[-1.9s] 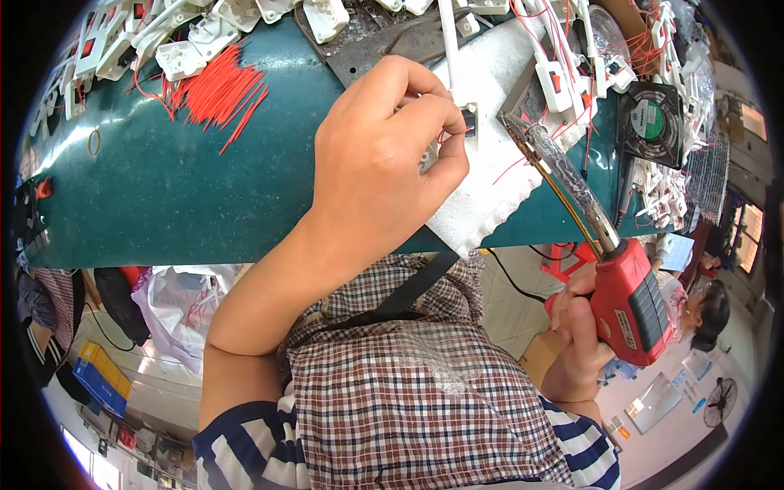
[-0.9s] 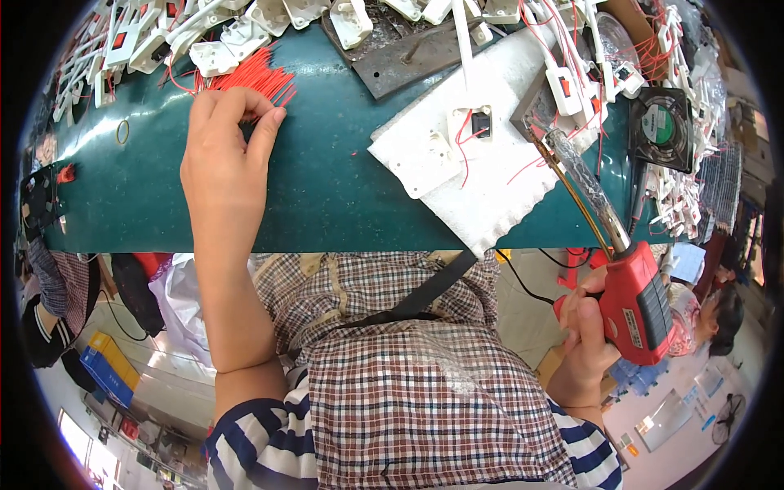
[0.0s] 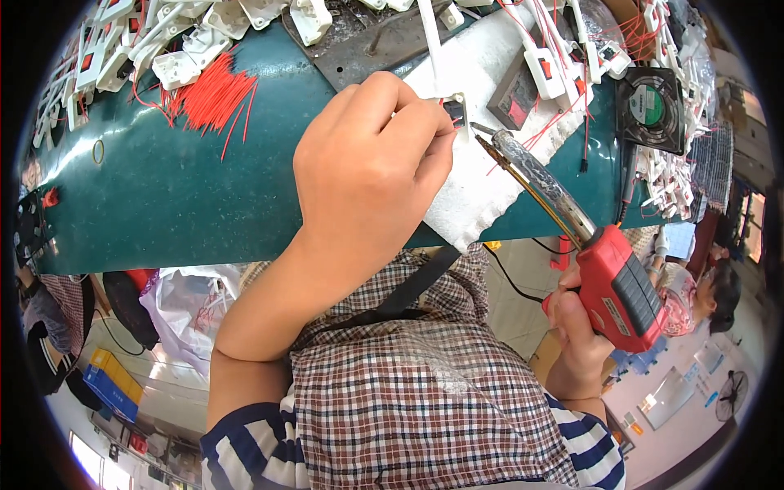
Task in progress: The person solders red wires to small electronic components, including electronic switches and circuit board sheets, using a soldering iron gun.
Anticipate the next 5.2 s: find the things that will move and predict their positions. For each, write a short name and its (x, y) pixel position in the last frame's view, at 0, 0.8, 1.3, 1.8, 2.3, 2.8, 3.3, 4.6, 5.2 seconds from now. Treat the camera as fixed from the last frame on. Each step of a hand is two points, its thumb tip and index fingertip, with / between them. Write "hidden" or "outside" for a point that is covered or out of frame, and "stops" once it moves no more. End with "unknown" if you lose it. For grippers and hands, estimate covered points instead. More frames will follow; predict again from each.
red soldering gun: (612, 282) (608, 279) (609, 281) (631, 287) (644, 286) (688, 293) (671, 207) (570, 311) (562, 308)
white switch assembly with stem: (456, 110) (457, 111) (456, 112) (456, 114) (452, 118) (561, 76) (443, 145) (388, 136) (392, 139)
short red wire: hidden hidden hidden hidden (442, 134) (461, 148) (479, 161) (425, 136) (439, 139)
right hand: (561, 294)/(572, 272) (555, 290)/(568, 268) (554, 290)/(564, 275) (571, 293)/(579, 282) (593, 288)/(590, 284) (638, 272)/(653, 255) (542, 178)/(609, 152) (497, 322)/(506, 301) (496, 317)/(508, 296)

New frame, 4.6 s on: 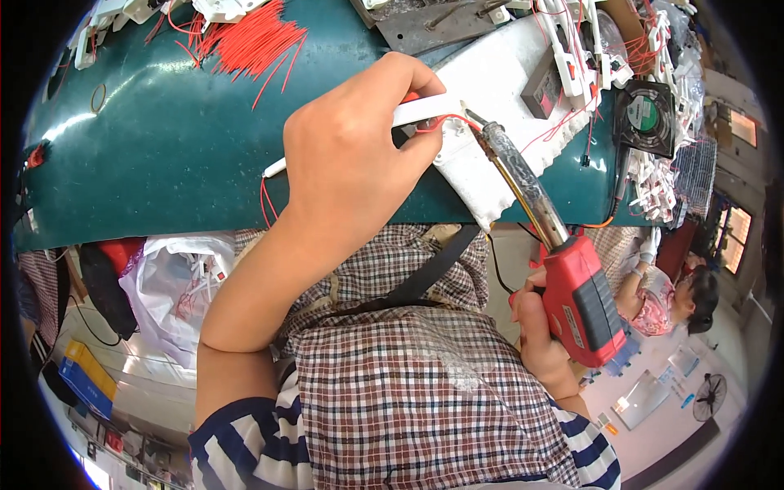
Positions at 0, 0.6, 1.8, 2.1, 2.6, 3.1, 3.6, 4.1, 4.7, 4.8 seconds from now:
red soldering gun: (578, 292) (571, 289) (571, 297) (638, 299) (645, 166) (574, 151) (642, 247) (584, 293) (578, 286) (579, 286)
white switch assembly with stem: (423, 113) (424, 116) (428, 116) (432, 111) (431, 114) (404, 109) (411, 119) (419, 119) (424, 123) (426, 124)
short red wire: (456, 118) (469, 122) (474, 118) (475, 112) (456, 121) (466, 138) hidden hidden hidden hidden
left hand: (431, 113)/(425, 93) (430, 117)/(425, 100) (434, 122)/(427, 103) (435, 121)/(428, 101) (434, 129)/(427, 102) (425, 132)/(446, 119) (437, 142)/(431, 149) (443, 147)/(438, 151) (447, 151)/(441, 154) (448, 152)/(443, 154)
right hand: (509, 303)/(518, 283) (508, 299)/(519, 278) (512, 304)/(522, 287) (550, 286)/(564, 275) (502, 142)/(567, 104) (478, 152)/(523, 124) (569, 230)/(586, 207) (546, 290)/(559, 266) (549, 271)/(561, 259) (552, 271)/(562, 259)

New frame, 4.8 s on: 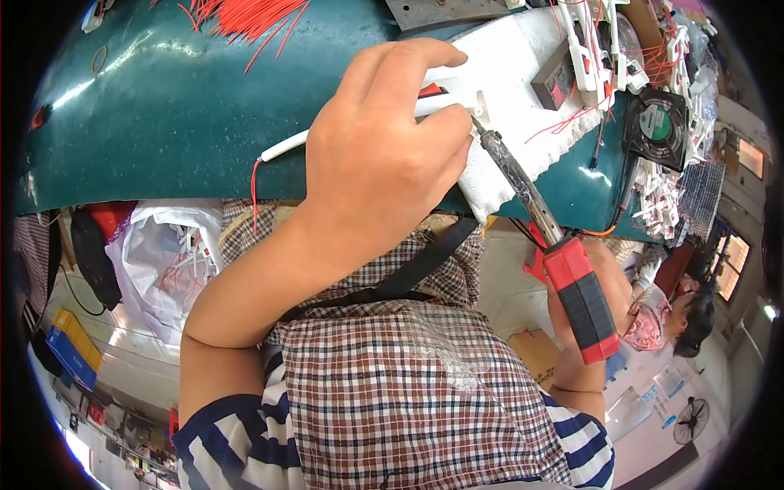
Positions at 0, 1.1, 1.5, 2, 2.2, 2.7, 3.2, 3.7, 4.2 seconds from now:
red soldering gun: (578, 292) (679, 178) (583, 9) (652, 52) (634, 41) (603, 61) (627, 141) (568, 156) (611, 177)
white switch assembly with stem: (430, 99) (416, 93) (416, 63) (150, 258) (167, 266) hidden hidden hidden hidden
white switch assembly with stem: (583, 67) (583, 67) (587, 74) (591, 81) (592, 80) (516, 115) (525, 106) (515, 109) (509, 105)
left hand: (451, 132)/(446, 132) (448, 142)/(448, 120) (476, 110)/(464, 42) (171, 291)/(163, 239) (177, 291)/(163, 251) (492, 75)/(500, 43) (524, 73)/(513, 36) outside outside
right hand: (551, 272)/(563, 261) (619, 149)/(644, 148) (558, 36)/(614, 24) (584, 54)/(627, 49) (584, 55)/(626, 47) (519, 86)/(563, 61) (533, 131)/(593, 116) (506, 154)/(574, 144) (520, 163)/(587, 150)

